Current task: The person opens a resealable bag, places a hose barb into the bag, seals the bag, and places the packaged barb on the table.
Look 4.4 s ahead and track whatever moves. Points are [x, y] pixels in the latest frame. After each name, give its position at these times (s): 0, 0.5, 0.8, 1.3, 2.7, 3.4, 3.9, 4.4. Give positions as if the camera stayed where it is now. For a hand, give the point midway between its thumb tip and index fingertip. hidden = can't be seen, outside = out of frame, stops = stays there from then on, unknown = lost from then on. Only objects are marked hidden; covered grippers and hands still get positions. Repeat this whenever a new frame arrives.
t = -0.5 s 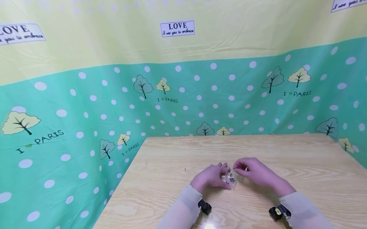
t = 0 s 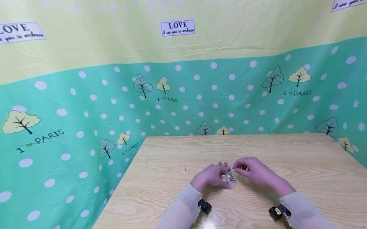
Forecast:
clear resealable plastic bag: [230, 177] [229, 177] [228, 176] [230, 176] [231, 181] [232, 167] [231, 159] [229, 160]
left hand: [229, 178] [229, 178] [230, 178] [229, 177] [220, 167] [220, 154] [220, 148] [220, 148]
right hand: [233, 172] [232, 188] [232, 189] [238, 183] [241, 171] [241, 157] [244, 149] [242, 151]

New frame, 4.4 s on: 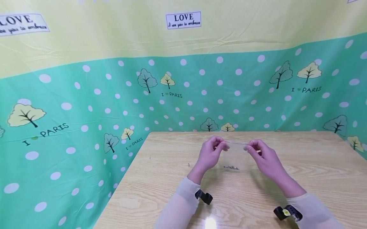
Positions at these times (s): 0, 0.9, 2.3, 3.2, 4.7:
clear resealable plastic bag: [234, 157] [235, 160] [233, 165] [235, 165] hidden
left hand: [225, 144] [230, 149] [235, 156] [224, 150] unknown
right hand: [247, 148] [243, 153] [239, 157] [247, 153] unknown

